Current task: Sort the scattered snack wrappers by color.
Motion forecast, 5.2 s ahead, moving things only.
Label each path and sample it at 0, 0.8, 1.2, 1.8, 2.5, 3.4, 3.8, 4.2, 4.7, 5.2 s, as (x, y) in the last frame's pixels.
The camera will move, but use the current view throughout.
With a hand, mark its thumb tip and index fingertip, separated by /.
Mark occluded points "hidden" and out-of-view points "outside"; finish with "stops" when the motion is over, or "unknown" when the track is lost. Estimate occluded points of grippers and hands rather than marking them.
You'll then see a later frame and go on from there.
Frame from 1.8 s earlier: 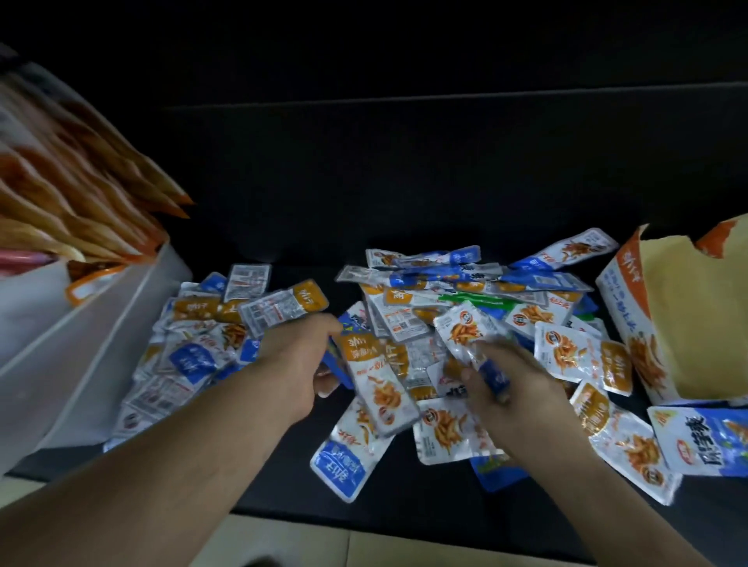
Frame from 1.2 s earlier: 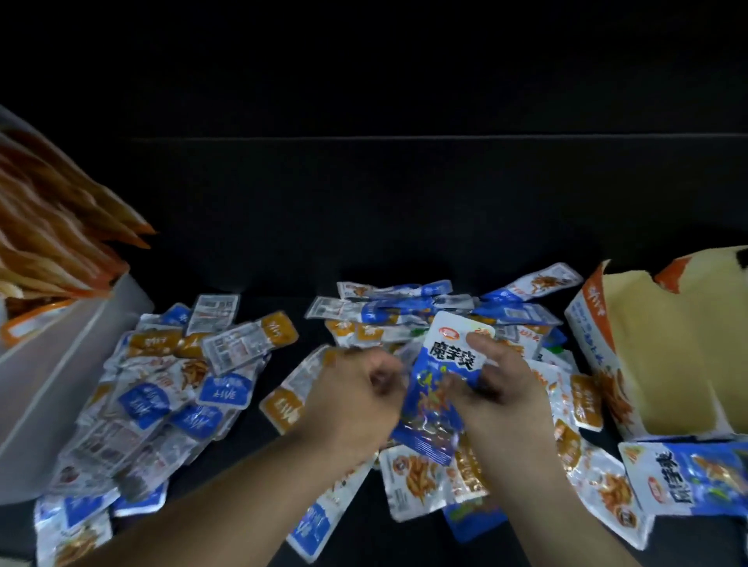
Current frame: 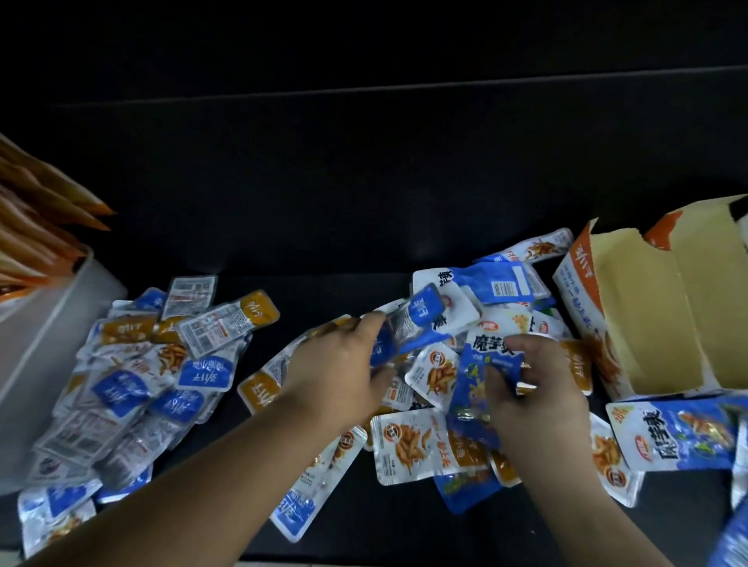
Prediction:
blue konjac snack packet: (485, 380) (491, 364) stops
blue and white fish snack packets: (409, 318) (368, 394) (328, 397) (134, 360) (184, 352) stops
bunch of blue and orange fish snack packets: hidden hidden hidden hidden (333, 321) (322, 374) (255, 356) (233, 348) (191, 330) (183, 318)
orange and white fish snack packet: hidden hidden hidden hidden hidden (330, 343) (331, 350) (258, 378) (189, 339) (160, 305)
bunch of blue and orange fish snack packets: hidden hidden hidden hidden hidden (304, 479) (304, 479) (304, 479) (304, 479) (320, 459)
left hand: (399, 362)/(389, 314) (349, 323)/(365, 325) (315, 394)/(322, 375) (98, 359)/(93, 360) (323, 368)/(317, 308) (310, 408)/(276, 390) (228, 373)/(225, 351) (206, 376)/(198, 349) (176, 348)/(167, 328) (331, 465)/(303, 381)
right hand: (486, 366)/(503, 342) (370, 378)/(360, 369) (324, 368)/(331, 408) (221, 384)/(219, 379) (358, 362)/(348, 309) (341, 373)/(351, 335) (322, 356)/(316, 310) (253, 336)/(243, 347) (225, 322)/(228, 300) (344, 466)/(321, 399)

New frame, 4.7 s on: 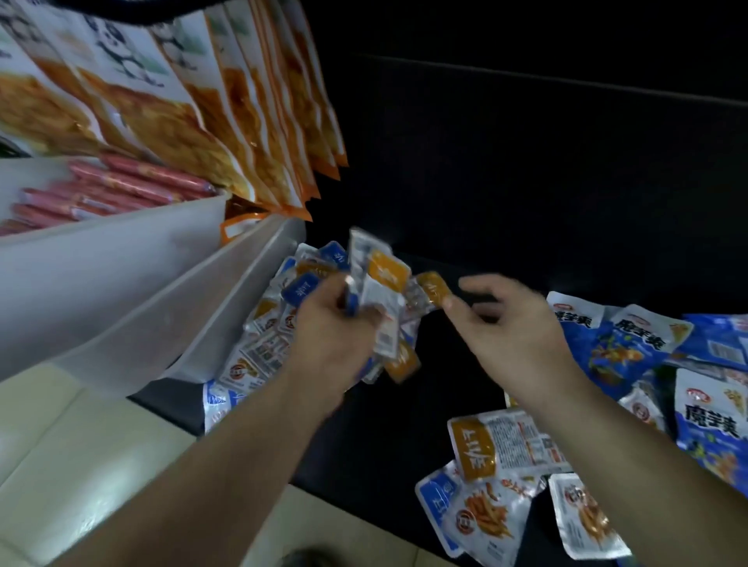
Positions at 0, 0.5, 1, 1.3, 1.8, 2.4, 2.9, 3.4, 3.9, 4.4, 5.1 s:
bunch of blue and orange fish snack packets: (372, 292) (362, 278) stops
orange and white fish snack packet: (383, 302) (355, 261) stops
bunch of blue and orange fish snack packets: (489, 479) (511, 469) (464, 390) (479, 400) (457, 383) (411, 284) (435, 283) stops
blue konjac snack packet: (573, 325) (573, 325) (573, 325) (573, 325) (573, 325) (573, 325) (585, 339) (551, 347) (487, 331) stops
blue konjac snack packet: (633, 345) (633, 345) (633, 345) (633, 345) (633, 345) (633, 345) (662, 364) (735, 399) stops
bunch of orange fish snack packets: hidden hidden hidden hidden hidden hidden (608, 505) (608, 505) (608, 505) (607, 477) (546, 411)
left hand: (382, 308)/(380, 287) (520, 479)/(491, 381) (439, 425)/(440, 384) (463, 387)/(479, 381) (454, 379)/(463, 364) (402, 332)/(391, 287) (568, 400)/(549, 323) (516, 350)/(527, 358) (591, 444)/(567, 332) (537, 403)/(571, 356) (532, 392)/(561, 376)
right hand: (445, 299)/(451, 279) (517, 483)/(501, 405) (510, 495)/(521, 406) (503, 408)/(509, 377) (462, 369)/(468, 358) (491, 365)/(494, 352) (587, 452)/(615, 373) (601, 458)/(615, 426) (629, 448)/(647, 382) (612, 543)/(607, 449) (560, 366)/(594, 350)

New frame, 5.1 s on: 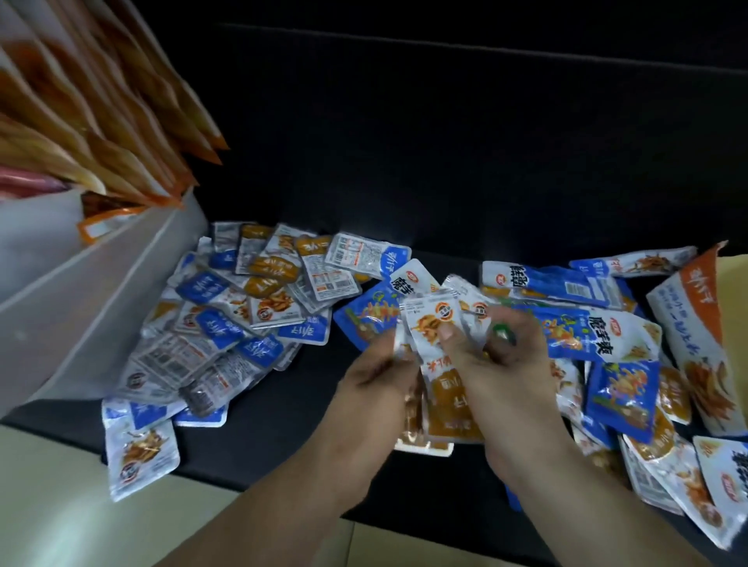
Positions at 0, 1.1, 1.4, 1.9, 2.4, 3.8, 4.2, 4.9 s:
blue konjac snack packet: (383, 304) (383, 304) (388, 282) (360, 297) stops
blue konjac snack packet: (590, 334) (590, 334) (590, 334) (590, 334) (590, 334) (620, 330) (599, 328) (599, 328)
bunch of orange fish snack packets: (438, 368) (235, 273) stops
bunch of orange fish snack packets: hidden hidden (459, 375) (472, 386) (489, 359) (407, 387) (424, 395) (445, 362)
left hand: (419, 353)/(441, 332) (363, 337)/(368, 307) (427, 339)/(408, 279) (460, 349)/(462, 305) (503, 418)/(499, 328) (390, 374)/(378, 389) (413, 400)/(391, 355) (435, 370)/(452, 341)
right hand: (443, 324)/(475, 304) (410, 328)/(409, 316) (473, 377)/(478, 320) (501, 389)/(499, 340) (510, 417)/(513, 340) (523, 341)/(517, 318) (478, 388)/(463, 365) (445, 354)/(470, 322)

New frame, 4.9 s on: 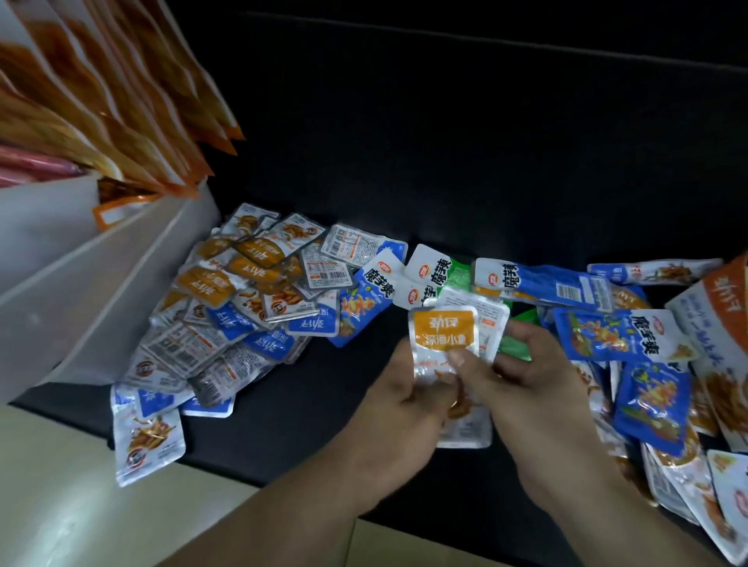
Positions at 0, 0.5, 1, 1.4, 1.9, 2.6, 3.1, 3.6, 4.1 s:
blue konjac snack packet: (622, 336) (622, 336) (622, 336) (622, 336) (628, 339) (600, 338) stops
bunch of orange fish snack packets: (453, 362) (286, 250) (275, 228) stops
green konjac snack packet: (518, 333) (518, 333) (518, 333) (518, 333) (534, 364) (511, 357) (560, 389) (595, 403) (576, 408)
blue konjac snack packet: (541, 284) (541, 284) (541, 284) (541, 284) (541, 284) (541, 284) (541, 284) (546, 298) (580, 350)
left hand: (446, 370)/(464, 342) (258, 252)/(260, 248) (345, 319)/(352, 295) (448, 330)/(459, 271) (519, 393)/(502, 349) (465, 335)/(472, 333) (514, 350)/(518, 342) (512, 310)/(511, 303) (553, 347)/(568, 340)
right hand: (456, 354)/(483, 322) (330, 276)/(334, 262) (390, 318)/(392, 309) (521, 394)/(531, 339) (549, 421)/(554, 361) (566, 407)/(570, 377) (571, 372)/(583, 343) (629, 385)/(638, 366) (623, 388)/(626, 377)

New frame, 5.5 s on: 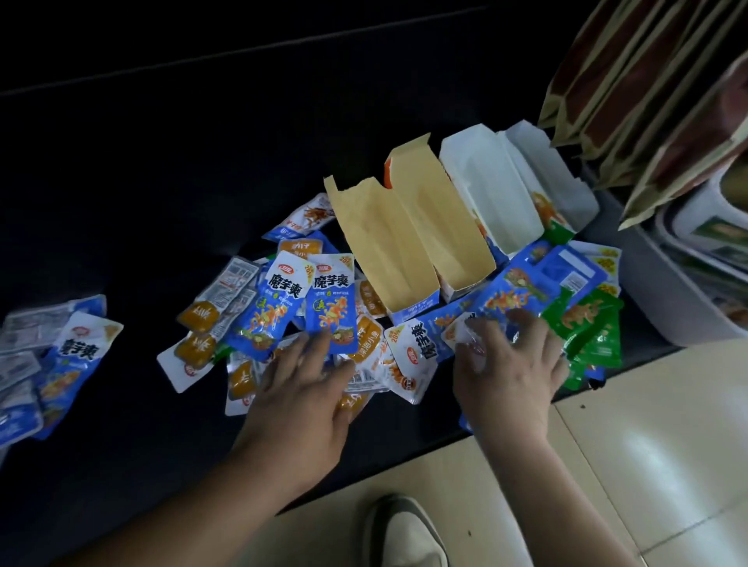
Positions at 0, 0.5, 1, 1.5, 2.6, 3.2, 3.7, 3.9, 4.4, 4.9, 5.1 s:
stack of orange fish snack packets: (380, 357) (380, 357) (319, 397) (302, 361) (220, 432) (225, 428) (223, 427) (221, 429) (215, 371) (231, 385) (208, 408)
orange and white fish snack packets: hidden hidden hidden hidden (323, 382) (309, 374) (306, 364) (330, 354) (303, 343) hidden hidden
left hand: (345, 420)/(347, 367) (319, 434)/(331, 388) (312, 414)/(308, 364) (294, 367)/(301, 386) (237, 413)/(239, 389) (245, 399)/(245, 388) (244, 400)/(248, 384) (245, 402)/(249, 384) (227, 341)/(243, 340) (252, 358)/(261, 363) (225, 375)/(208, 362)
right hand: (465, 353)/(475, 331) (418, 369)/(425, 347) (322, 427)/(337, 383) (306, 393)/(331, 354) (326, 410)/(333, 364) (330, 388)/(329, 366) (329, 391)/(313, 363) (353, 380)/(337, 358) (321, 347)/(309, 348) (299, 371)/(264, 361) (330, 374)/(318, 364)

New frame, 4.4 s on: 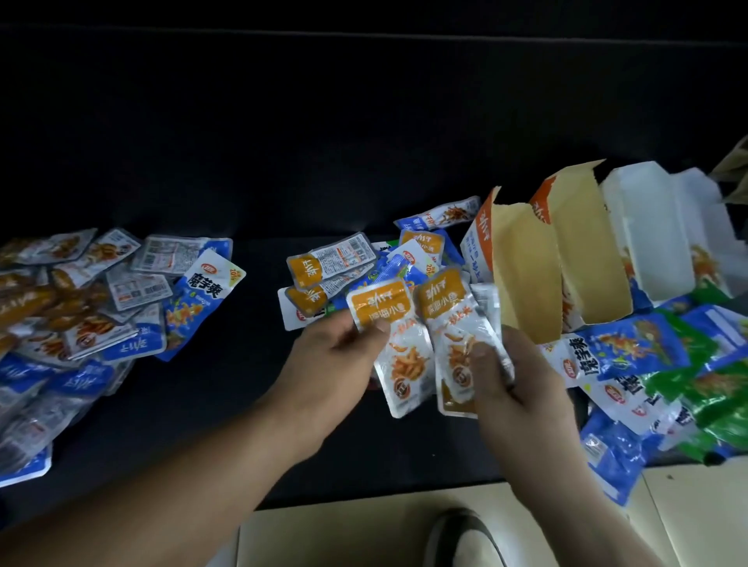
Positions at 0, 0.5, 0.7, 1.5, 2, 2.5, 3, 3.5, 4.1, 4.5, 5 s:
blue konjac snack packet: (419, 309) (419, 309) (419, 309) (419, 309) (419, 309) (419, 309) (419, 309) (406, 323) (411, 352) (407, 350) (330, 385)
stack of orange fish snack packets: (395, 346) (407, 364) (361, 378) (359, 369) (191, 391) (91, 368) (65, 387) (139, 402) stops
orange and white fish snack packet: (426, 368) (428, 367) (428, 367) (410, 351) (233, 391) (208, 396) (183, 402) (160, 407) stops
blue and white fish snack packet: hidden hidden hidden hidden (372, 340) (372, 340) (359, 344) (375, 347) (351, 366) (291, 340) (136, 353)
left hand: (386, 318)/(398, 321) (405, 340)/(405, 347) (363, 349)/(346, 332) (358, 334)/(354, 326) (224, 366)/(212, 343) (95, 385)/(96, 335) (187, 406)/(202, 364) (371, 392)/(377, 334) (341, 413)/(327, 361) (280, 354)/(280, 333) (125, 375)/(94, 324)
right hand: (481, 348)/(468, 346) (451, 366)/(424, 347) (456, 375)/(447, 362) (442, 345)/(428, 340) (229, 384)/(239, 360) (196, 366)/(194, 359) (322, 352)/(319, 341) (404, 355)/(404, 302) (407, 382)/(417, 340) (407, 346)/(421, 339) (322, 369)/(337, 362)

